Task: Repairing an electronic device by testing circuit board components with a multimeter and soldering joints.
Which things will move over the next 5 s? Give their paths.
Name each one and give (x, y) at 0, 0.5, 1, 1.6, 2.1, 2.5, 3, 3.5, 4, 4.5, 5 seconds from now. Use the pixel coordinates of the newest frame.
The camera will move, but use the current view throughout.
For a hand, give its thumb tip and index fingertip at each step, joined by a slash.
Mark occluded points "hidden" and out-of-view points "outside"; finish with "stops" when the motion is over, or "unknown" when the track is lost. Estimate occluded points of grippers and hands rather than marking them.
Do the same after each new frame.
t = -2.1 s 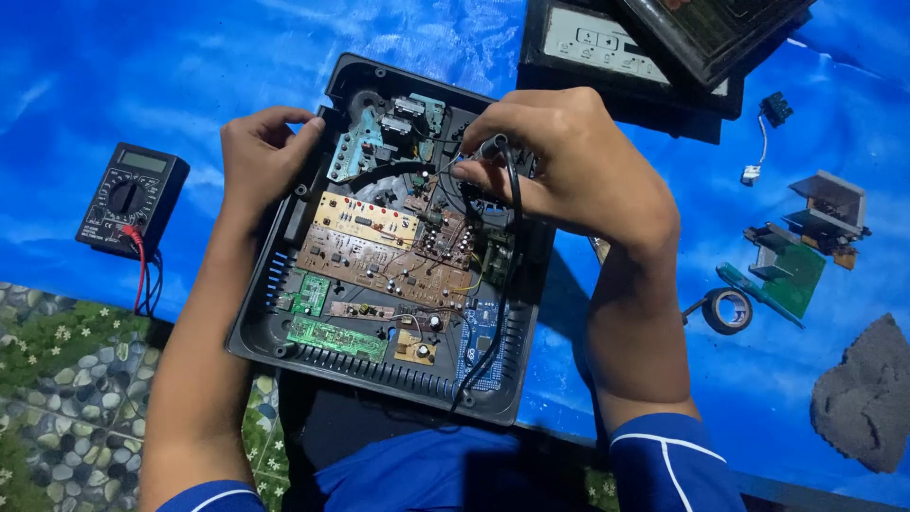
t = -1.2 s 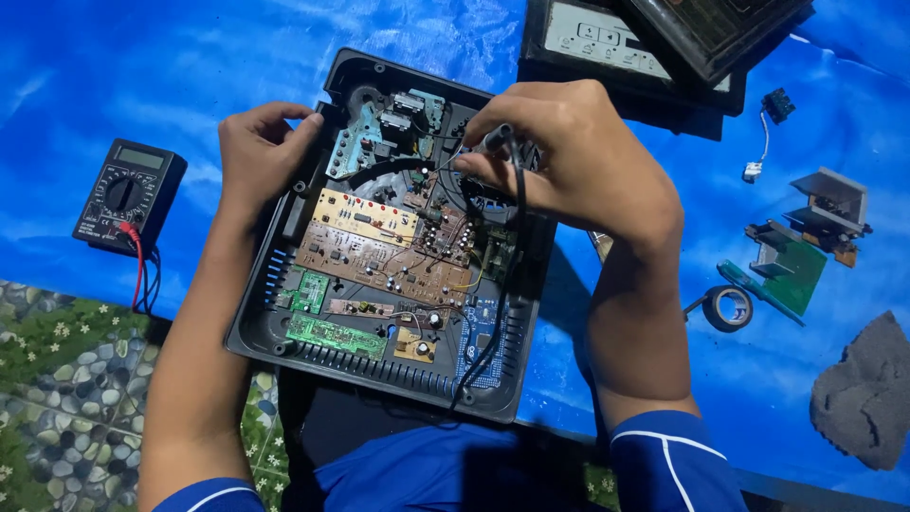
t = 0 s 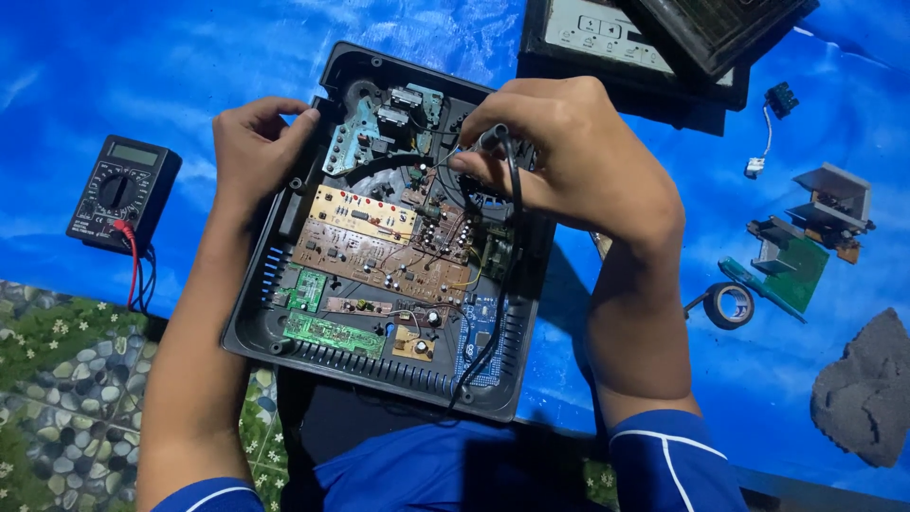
grey corded soldering iron: (486, 142) (491, 139) (486, 143) (502, 138) (484, 151) (477, 139) (466, 141) (464, 144) (461, 145) stops
right hand: (453, 168)/(471, 140) (460, 164)/(476, 136) (454, 165)/(471, 142) (468, 161)/(480, 135) (451, 170)/(461, 149) (440, 159)/(450, 136) (430, 163)/(439, 143) (429, 162)/(441, 144) (427, 168)/(439, 149) stops

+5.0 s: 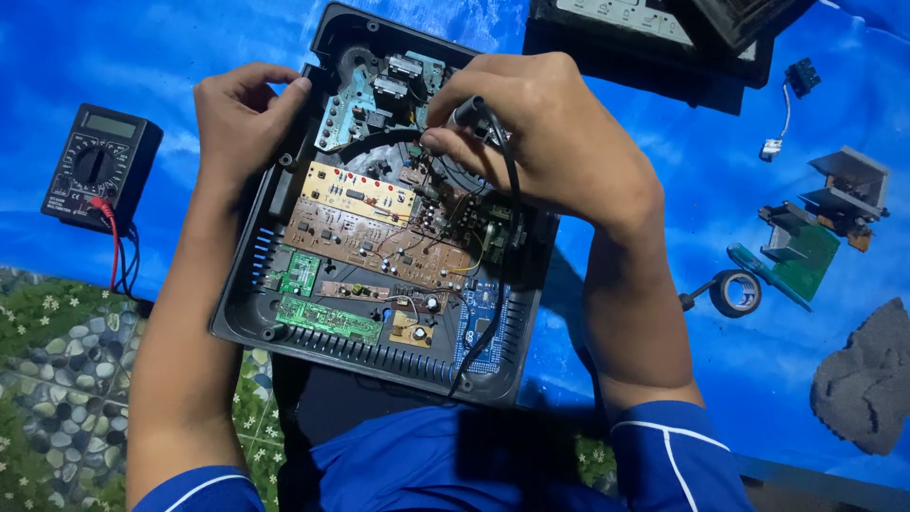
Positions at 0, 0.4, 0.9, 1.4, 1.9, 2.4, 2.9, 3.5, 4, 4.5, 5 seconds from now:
grey corded soldering iron: (465, 117) (465, 116) (462, 119) (455, 122) (449, 125) (446, 125) (451, 120) (449, 122) (441, 119) (452, 108) (452, 112)

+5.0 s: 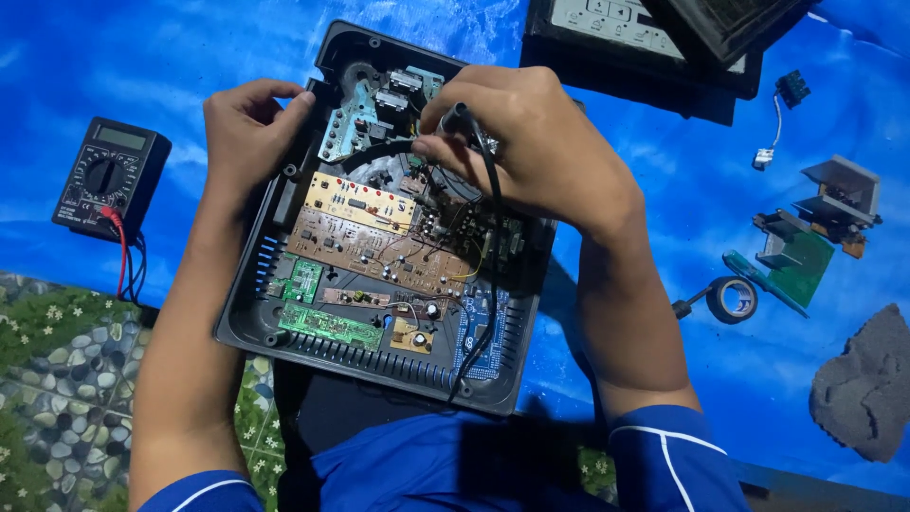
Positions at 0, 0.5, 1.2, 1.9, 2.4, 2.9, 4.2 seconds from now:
grey corded soldering iron: (451, 122) (446, 123) (439, 126) (436, 131) stops
right hand: (418, 145)/(433, 128) (414, 145)/(429, 127) (407, 149)/(423, 129) (407, 154)/(423, 134) (399, 156)/(416, 136) stops

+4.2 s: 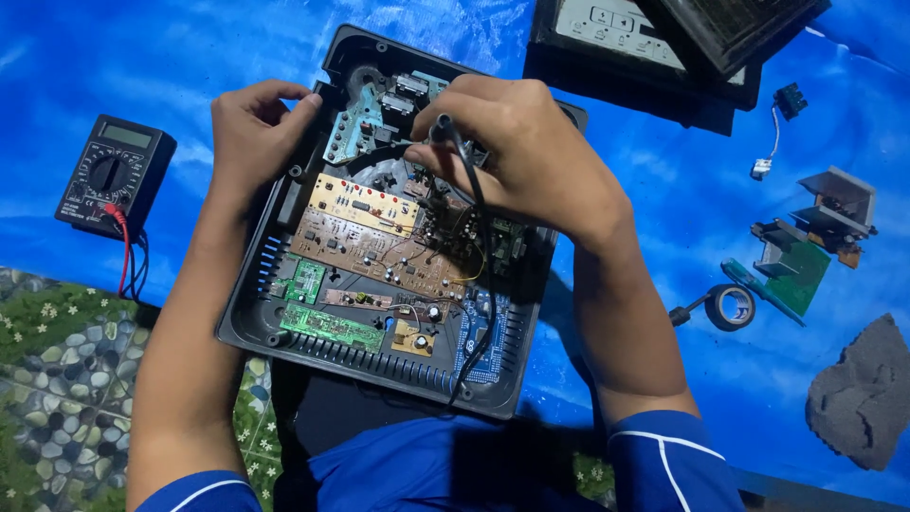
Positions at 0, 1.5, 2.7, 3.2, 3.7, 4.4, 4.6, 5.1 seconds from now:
grey corded soldering iron: (439, 132) (430, 137) (418, 164) (391, 180) (389, 185) (385, 185) (388, 185) (377, 188)
right hand: (410, 154)/(423, 135) (402, 158)/(419, 139) (393, 187)/(399, 162) (370, 204)/(372, 180) (380, 208)/(374, 182) (367, 207)/(373, 183) (368, 206)/(376, 181) (356, 205)/(371, 185)

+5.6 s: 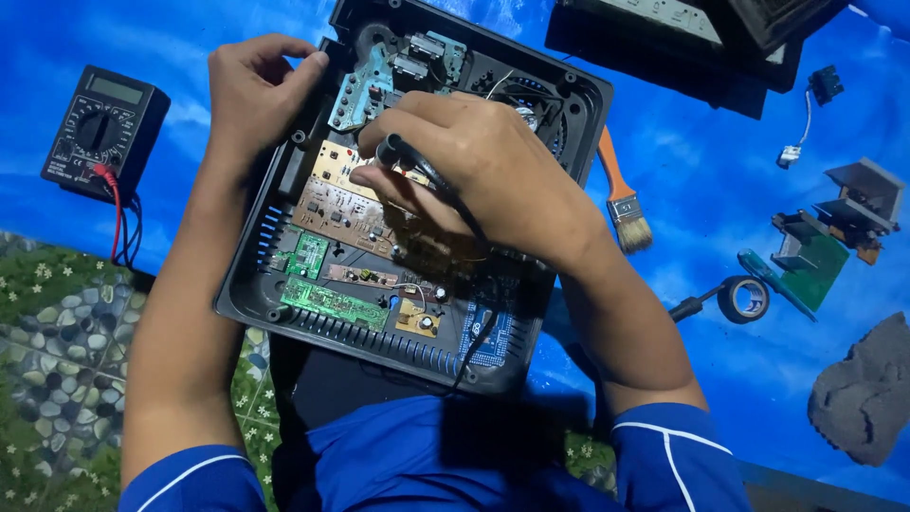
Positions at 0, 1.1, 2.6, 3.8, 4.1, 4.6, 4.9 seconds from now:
left hand: (319, 62)/(315, 53) (318, 62)/(316, 53) (301, 161)/(310, 149) (336, 161)/(338, 168) (348, 172)/(353, 172) (352, 173)/(340, 179) (356, 169)/(352, 168)
right hand: (363, 171)/(379, 149) (361, 175)/(374, 149) (365, 159)/(383, 132) (365, 166)/(374, 133) stops

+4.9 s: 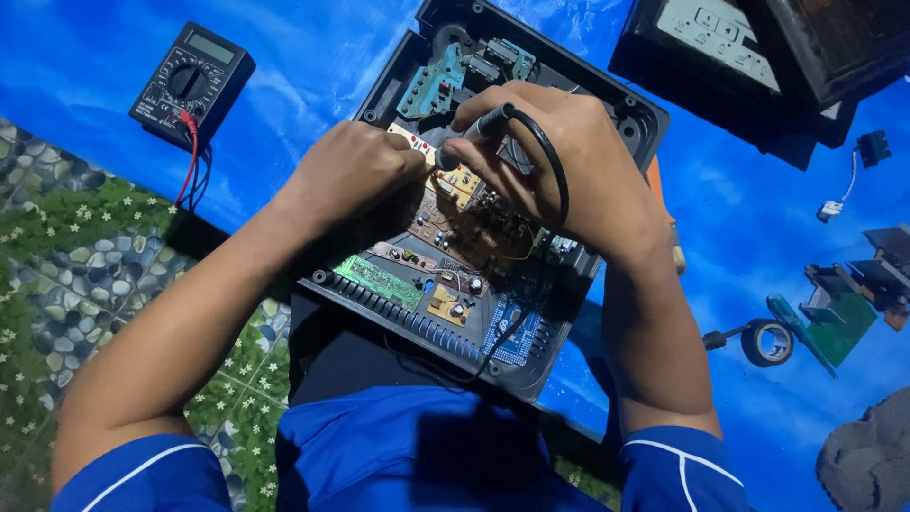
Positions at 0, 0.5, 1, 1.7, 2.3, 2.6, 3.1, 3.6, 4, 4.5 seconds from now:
left hand: (413, 163)/(409, 163) (423, 162)/(409, 172) (414, 160)/(373, 162) (361, 95)/(364, 99) (368, 118)/(384, 79) (393, 123)/(395, 115) (393, 143)/(378, 160) (393, 138)/(380, 148) (397, 130)/(385, 145) (403, 138)/(386, 148)

